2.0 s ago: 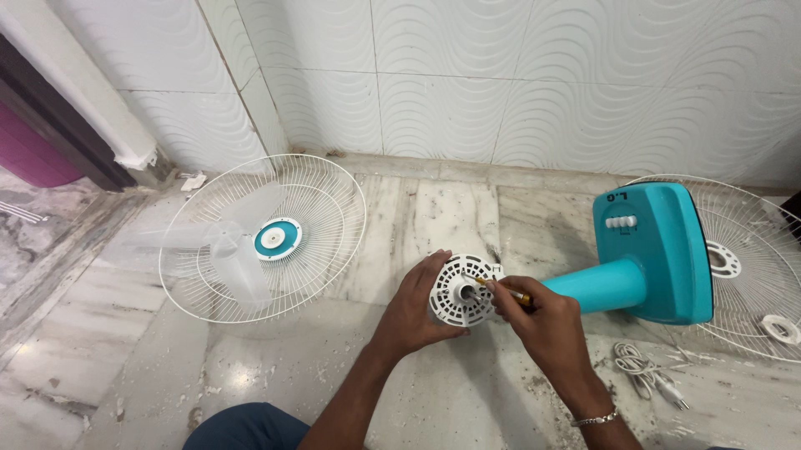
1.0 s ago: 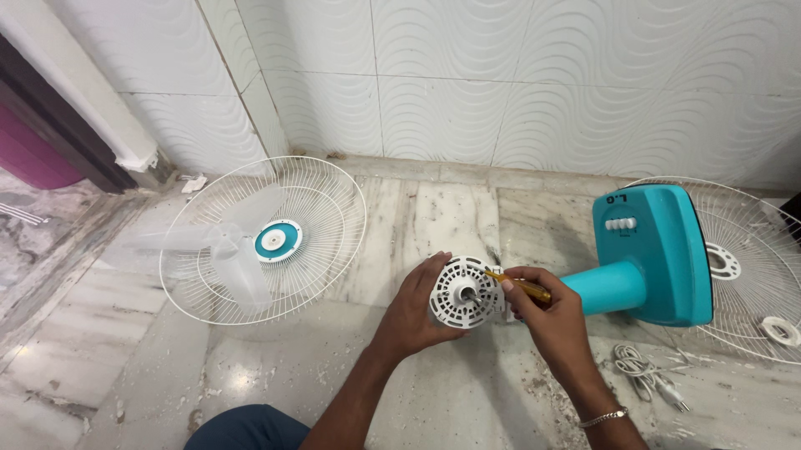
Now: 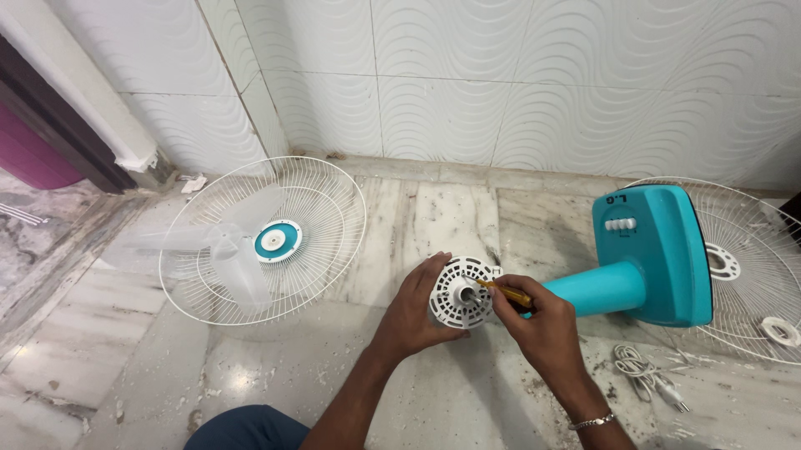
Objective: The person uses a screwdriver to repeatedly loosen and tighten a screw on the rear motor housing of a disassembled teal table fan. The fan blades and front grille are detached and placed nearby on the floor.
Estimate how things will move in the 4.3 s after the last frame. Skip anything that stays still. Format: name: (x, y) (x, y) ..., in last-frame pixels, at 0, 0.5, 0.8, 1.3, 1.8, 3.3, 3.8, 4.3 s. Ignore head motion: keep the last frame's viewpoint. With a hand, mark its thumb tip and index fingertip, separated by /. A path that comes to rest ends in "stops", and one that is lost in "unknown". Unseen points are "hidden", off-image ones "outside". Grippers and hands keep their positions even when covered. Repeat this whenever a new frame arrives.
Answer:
yellow-handled screwdriver: (499, 289) (481, 281) (476, 280) (510, 287) (508, 287) (495, 291) stops
right hand: (494, 295)/(497, 281) (496, 299)/(479, 279) (506, 299)/(478, 280) (506, 298)/(509, 274) (505, 289)/(507, 279) (493, 300)/(497, 283) (493, 299)/(497, 282) (488, 302)/(487, 283)

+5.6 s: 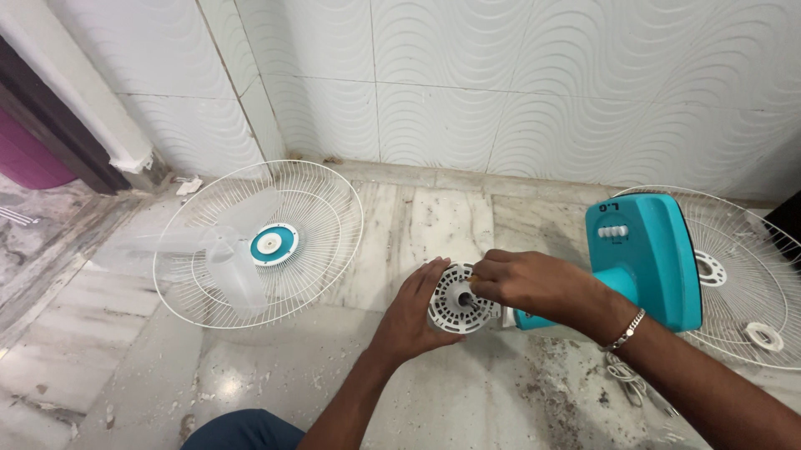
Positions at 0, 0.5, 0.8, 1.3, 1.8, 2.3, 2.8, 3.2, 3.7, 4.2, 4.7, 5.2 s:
yellow-handled screwdriver: (473, 279) (496, 273) (518, 289) (504, 298) (500, 301) (490, 301) (483, 282) (483, 284) (507, 292) (509, 291) (509, 297) (503, 296)
right hand: (501, 294)/(477, 284) (517, 294)/(498, 272) (521, 291)/(517, 277) (504, 302)/(500, 290) (499, 305)/(497, 291) (486, 308)/(489, 291) (507, 303)/(480, 283) (508, 301)/(480, 283) (508, 295)/(506, 284) (507, 294)/(502, 280) (506, 295)/(505, 290) (500, 297)/(501, 290)

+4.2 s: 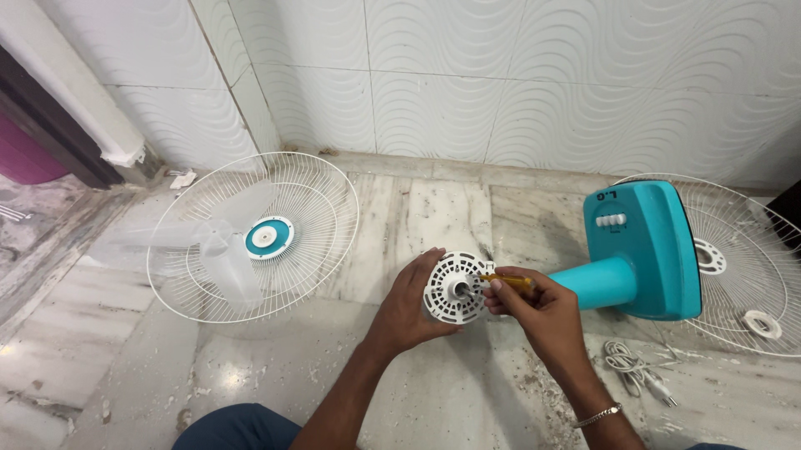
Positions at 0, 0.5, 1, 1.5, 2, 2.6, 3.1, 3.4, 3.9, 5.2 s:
yellow-handled screwdriver: (502, 280) (503, 286) (496, 286) (494, 286) (492, 286) (489, 284) (477, 275) (471, 275) (490, 278) (496, 289)
right hand: (500, 283)/(495, 270) (499, 284)/(499, 280) (493, 287)/(494, 279) (489, 289)/(491, 280) (487, 289)/(491, 281) (480, 288)/(487, 276) (487, 290)/(475, 276) (497, 289)/(474, 275) (495, 290)/(490, 272) (492, 298)/(499, 277)

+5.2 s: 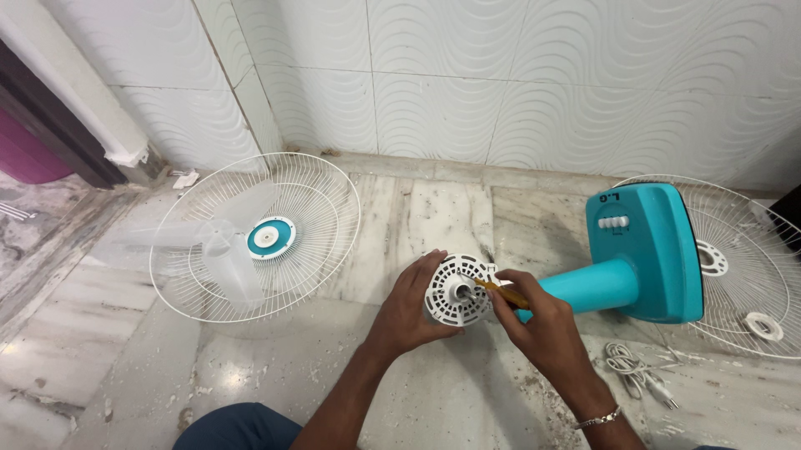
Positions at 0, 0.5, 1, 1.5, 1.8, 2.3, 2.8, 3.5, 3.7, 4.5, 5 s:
yellow-handled screwdriver: (498, 290) (495, 291) (494, 289) (489, 285) (483, 281) (474, 272) (492, 275) (500, 289) (499, 290) (477, 277) (471, 274)
right hand: (493, 299)/(501, 278) (490, 300)/(494, 282) (492, 298)/(493, 282) (487, 288)/(497, 280) (479, 285)/(489, 283) (502, 294)/(475, 275) (495, 285)/(492, 268) (496, 290)/(494, 289) (495, 290)/(492, 288) (489, 288)/(476, 275) (502, 288)/(475, 276)

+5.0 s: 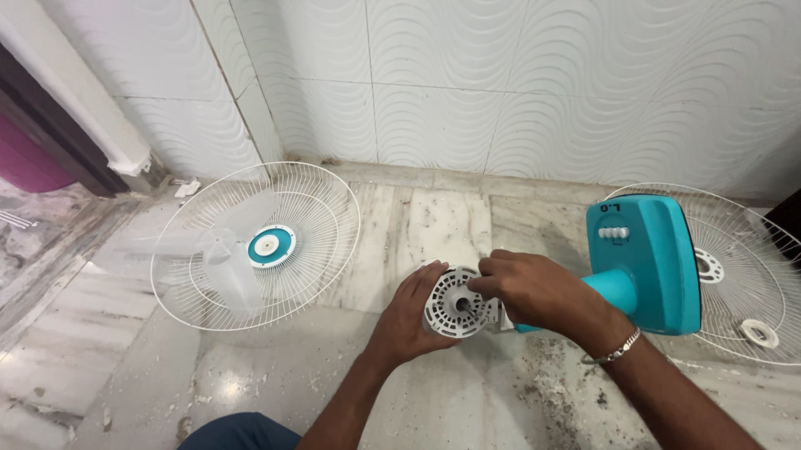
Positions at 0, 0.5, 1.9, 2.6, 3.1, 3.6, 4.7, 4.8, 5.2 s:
yellow-handled screwdriver: (472, 284) (500, 299) (473, 284) (497, 296) (495, 296) (485, 293) (479, 291) (482, 286) (494, 296)
right hand: (502, 298)/(476, 286) (497, 293)/(496, 294) (497, 302)/(472, 289) (491, 299)/(491, 287) (490, 303)/(490, 285) (487, 301)/(487, 287) (505, 302)/(475, 287) (498, 301)/(480, 285) (487, 302)/(490, 285)

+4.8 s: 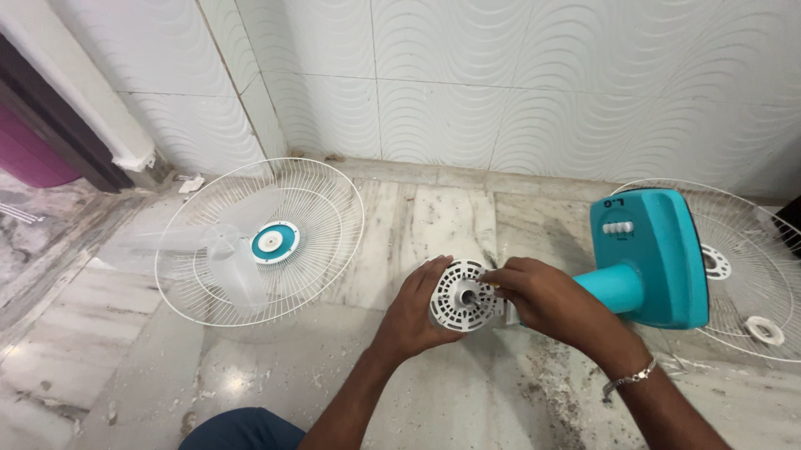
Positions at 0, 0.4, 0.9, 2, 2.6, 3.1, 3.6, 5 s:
yellow-handled screwdriver: (486, 281) (498, 291) (509, 294) (497, 293) (491, 293) (484, 284) (486, 280) (499, 297)
right hand: (502, 297)/(484, 280) (491, 297)/(494, 280) (500, 294)/(500, 289) (493, 301)/(496, 286) (489, 296)/(490, 299) (494, 300)/(484, 285) (501, 299)/(485, 282) (493, 300)/(496, 289)

